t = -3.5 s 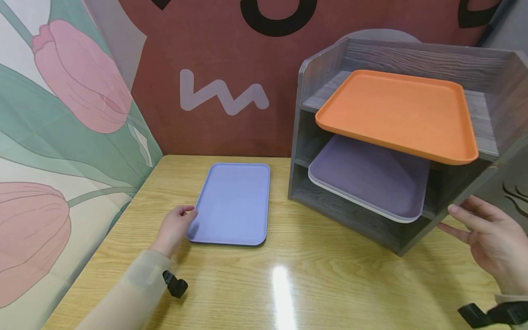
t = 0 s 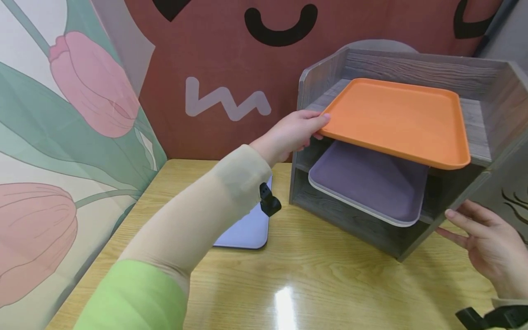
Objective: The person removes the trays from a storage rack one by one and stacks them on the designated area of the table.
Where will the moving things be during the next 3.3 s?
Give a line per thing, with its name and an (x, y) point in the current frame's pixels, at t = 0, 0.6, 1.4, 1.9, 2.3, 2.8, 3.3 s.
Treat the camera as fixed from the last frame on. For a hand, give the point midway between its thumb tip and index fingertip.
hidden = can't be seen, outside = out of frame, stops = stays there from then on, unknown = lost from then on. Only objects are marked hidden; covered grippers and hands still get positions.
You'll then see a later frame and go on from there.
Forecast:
orange plastic tray: (398, 119) (396, 120) (395, 121) (392, 126) (389, 129) (385, 130) (377, 130)
left hand: (334, 118) (328, 123) (324, 116) (314, 119) (306, 120) (298, 121) (284, 119)

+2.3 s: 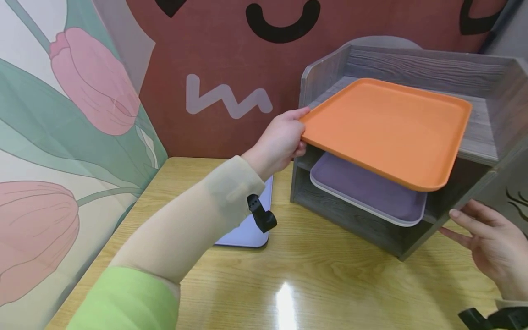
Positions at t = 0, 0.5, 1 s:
orange plastic tray: (392, 126) (388, 128) (379, 128)
left hand: (308, 118) (300, 119) (287, 117)

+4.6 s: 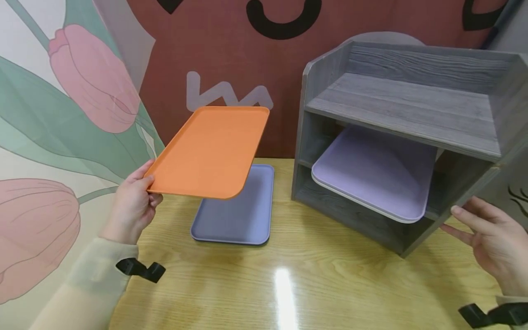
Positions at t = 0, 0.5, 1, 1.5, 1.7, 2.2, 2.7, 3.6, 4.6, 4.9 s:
orange plastic tray: (212, 149) (217, 164) (223, 183) (228, 190) (230, 190) (232, 194) (235, 196) (234, 200) stops
left hand: (153, 165) (164, 183) (175, 199) (183, 205) (186, 205) (190, 207) (192, 210) (194, 219) stops

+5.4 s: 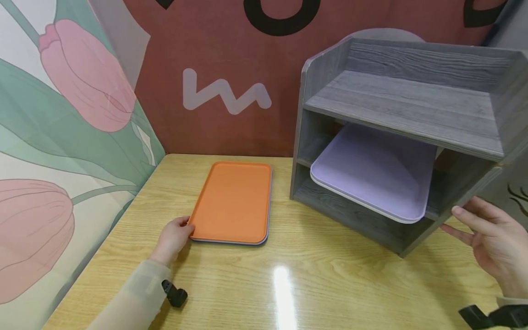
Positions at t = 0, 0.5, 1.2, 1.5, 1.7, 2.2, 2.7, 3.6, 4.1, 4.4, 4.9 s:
left hand: (194, 222) (196, 206) (235, 188) (253, 183) (265, 180) (294, 172) (312, 166) (320, 162) (318, 159) (315, 156) (309, 159)

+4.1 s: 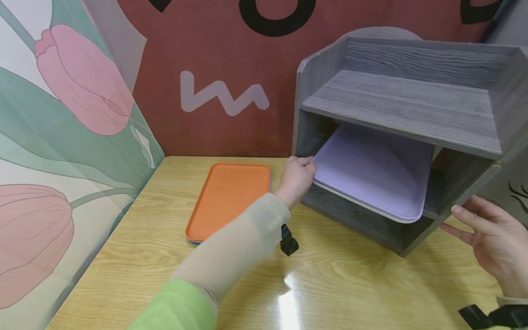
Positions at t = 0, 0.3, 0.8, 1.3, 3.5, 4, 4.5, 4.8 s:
lilac plastic tray: (374, 169) (370, 168) (368, 171) (364, 178) (298, 215) (275, 224) (249, 218) (236, 213)
left hand: (315, 159) (313, 157) (307, 159) (301, 164) (228, 186) (210, 190) (188, 191) (176, 192)

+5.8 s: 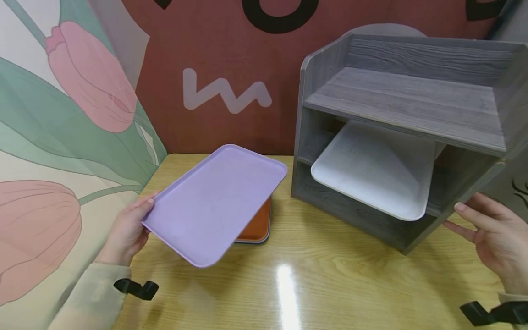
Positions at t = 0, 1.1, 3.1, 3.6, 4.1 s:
lilac plastic tray: (215, 200) (220, 190) (233, 196) stops
left hand: (159, 197) (170, 204) (189, 211) (191, 214) (191, 216)

